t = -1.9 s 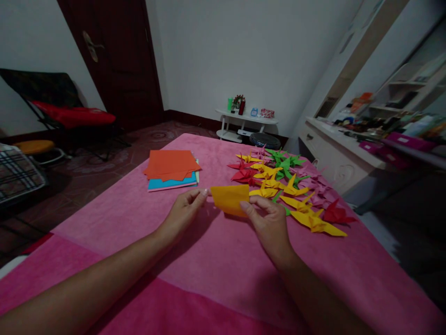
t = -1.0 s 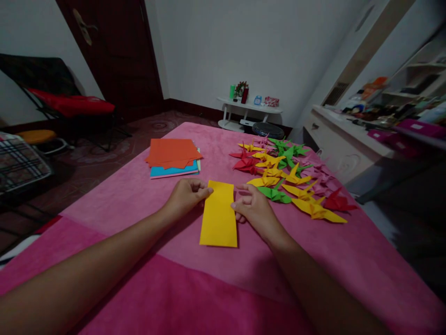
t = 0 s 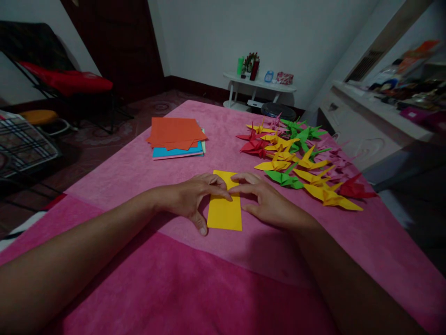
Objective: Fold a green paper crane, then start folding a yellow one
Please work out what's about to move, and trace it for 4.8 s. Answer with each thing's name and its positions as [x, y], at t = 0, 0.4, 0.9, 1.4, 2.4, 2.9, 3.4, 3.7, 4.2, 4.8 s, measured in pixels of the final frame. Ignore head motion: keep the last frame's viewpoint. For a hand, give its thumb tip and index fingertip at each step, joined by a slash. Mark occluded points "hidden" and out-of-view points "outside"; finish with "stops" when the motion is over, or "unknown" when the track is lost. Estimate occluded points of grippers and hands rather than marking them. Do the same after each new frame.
yellow origami paper: [225, 203] [225, 198] [224, 181] [228, 185] [224, 182] [228, 185] [229, 189] [230, 189] [230, 189] [227, 191]
left hand: [208, 232]/[233, 201] [217, 207]/[226, 202] [218, 186]/[207, 192] [220, 191]/[213, 187] [217, 172]/[217, 177] [219, 176]/[218, 180] [220, 178]/[217, 182] [221, 179]/[216, 184] [222, 179]/[214, 184] [221, 179]/[221, 177]
right hand: [243, 203]/[225, 194] [237, 202]/[225, 202] [242, 186]/[244, 194] [236, 176]/[240, 177] [234, 183]/[239, 188] [239, 178]/[242, 187] [240, 178]/[247, 188] [240, 177]/[248, 187] [240, 178]/[249, 188] [236, 181]/[242, 180]

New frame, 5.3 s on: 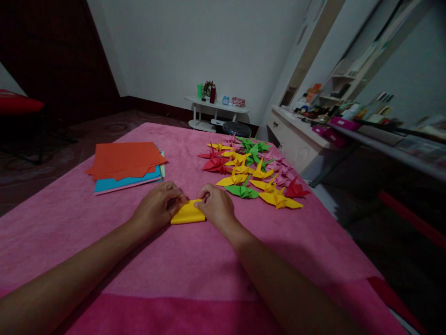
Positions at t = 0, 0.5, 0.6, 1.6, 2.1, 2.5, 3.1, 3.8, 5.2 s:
yellow origami paper: [190, 213] [191, 218] [191, 217] [189, 217] [190, 213] [188, 211] [191, 203] [193, 201] [203, 204]
left hand: [181, 203]/[187, 203] [190, 211]/[194, 213] [190, 212]/[193, 213] [192, 230]/[193, 211] [180, 230]/[186, 197] [186, 203]/[182, 203] [185, 191]/[185, 191] [189, 195]/[189, 193] [202, 214]/[194, 228]
right hand: [198, 204]/[201, 199] [200, 204]/[200, 203] [200, 205]/[200, 203] [193, 224]/[198, 214] [198, 227]/[203, 194] [197, 210]/[200, 197] [204, 195]/[207, 202] [200, 197]/[199, 200] [214, 189]/[214, 193]

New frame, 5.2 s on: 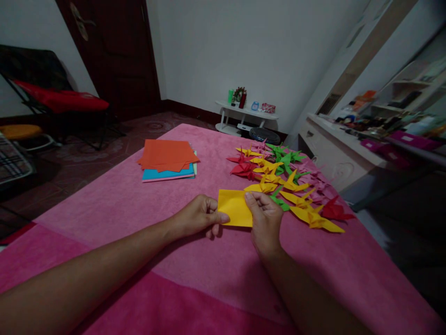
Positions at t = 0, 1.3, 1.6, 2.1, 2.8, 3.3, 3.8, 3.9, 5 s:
yellow origami paper: [235, 207] [228, 189] [229, 192] [224, 205] [231, 204] [232, 205] [225, 212] [223, 209] [218, 209]
left hand: [234, 218]/[223, 229] [226, 198]/[216, 211] [225, 201]/[217, 215] [224, 199]/[213, 214] [212, 182]/[212, 205] [216, 187]/[212, 203] [226, 206]/[218, 207] [224, 206]/[216, 206] [214, 238]/[226, 228]
right hand: [247, 194]/[245, 198] [233, 202]/[232, 213] [236, 205]/[234, 216] [229, 209]/[235, 219] [243, 193]/[240, 206] [245, 193]/[241, 207] [237, 199]/[236, 190] [235, 204]/[232, 189] [231, 217]/[228, 219]

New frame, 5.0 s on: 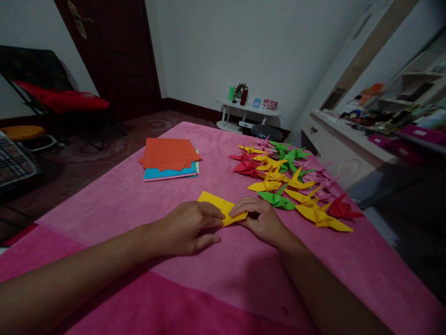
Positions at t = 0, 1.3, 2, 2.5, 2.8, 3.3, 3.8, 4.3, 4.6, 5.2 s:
yellow origami paper: [222, 208] [214, 208] [224, 207] [233, 211] [237, 211] [236, 212] [225, 211] [225, 211] [226, 206] [219, 190]
left hand: [218, 239]/[230, 228] [215, 233]/[222, 232] [229, 222]/[225, 228] [229, 223]/[237, 218] [229, 223]/[239, 219] [227, 222]/[241, 219] [217, 230]/[227, 233] [217, 234]/[221, 237] [218, 221]/[223, 222] [221, 200]/[219, 209]
right hand: [235, 217]/[232, 219] [233, 205]/[235, 208] [234, 206]/[235, 207] [241, 203]/[239, 210] [245, 205]/[248, 211] [246, 210]/[249, 212] [247, 212]/[250, 211] [244, 203]/[245, 207] [239, 209]/[248, 212] [223, 203]/[224, 204]

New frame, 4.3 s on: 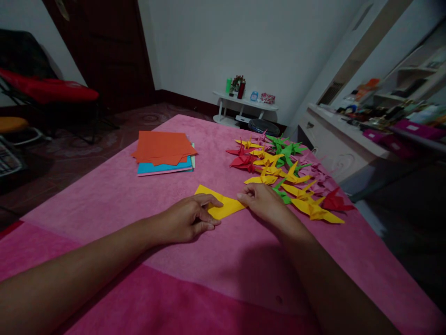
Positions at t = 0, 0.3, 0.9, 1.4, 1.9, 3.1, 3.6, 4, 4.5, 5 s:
yellow origami paper: [222, 206] [223, 200] [216, 184] [214, 199] [201, 204] [220, 196] [208, 213] [209, 211] [204, 207] [206, 211]
left hand: [213, 228]/[218, 231] [214, 215]/[219, 216] [217, 195]/[216, 203] [212, 189]/[204, 205] [214, 194]/[204, 210] [214, 192]/[211, 200] [204, 199]/[210, 194] [208, 190]/[213, 190] [207, 188]/[209, 188] [196, 223]/[206, 220]
right hand: [240, 197]/[242, 201] [236, 203]/[244, 206] [219, 197]/[221, 199] [228, 190]/[221, 209] [215, 210]/[215, 187] [235, 183]/[231, 184] [219, 234]/[205, 211] [223, 231]/[204, 206] [226, 213]/[206, 214] [221, 222]/[208, 222]

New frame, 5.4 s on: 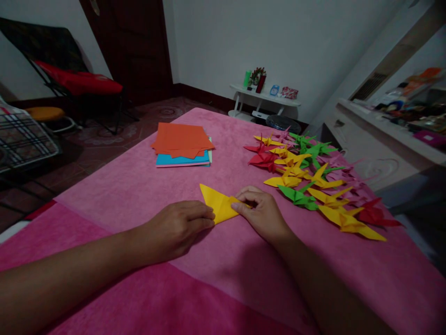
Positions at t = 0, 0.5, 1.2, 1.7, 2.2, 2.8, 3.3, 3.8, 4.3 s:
yellow origami paper: [220, 206] [219, 205] [219, 204] [219, 204] [228, 208] [236, 206] [236, 207] [230, 210] [229, 209]
left hand: [209, 229]/[219, 225] [209, 228]/[218, 227] [212, 229]/[224, 223] [213, 231]/[224, 226] [225, 217]/[231, 217] [224, 216]/[240, 214] [222, 215]/[246, 214] unknown
right hand: [233, 203]/[235, 209] [231, 196]/[233, 203] [230, 199]/[231, 203] [230, 199]/[232, 203] [231, 198]/[233, 203] [248, 201]/[249, 205] [251, 205]/[250, 207] [252, 207]/[253, 205] [243, 208]/[250, 205]

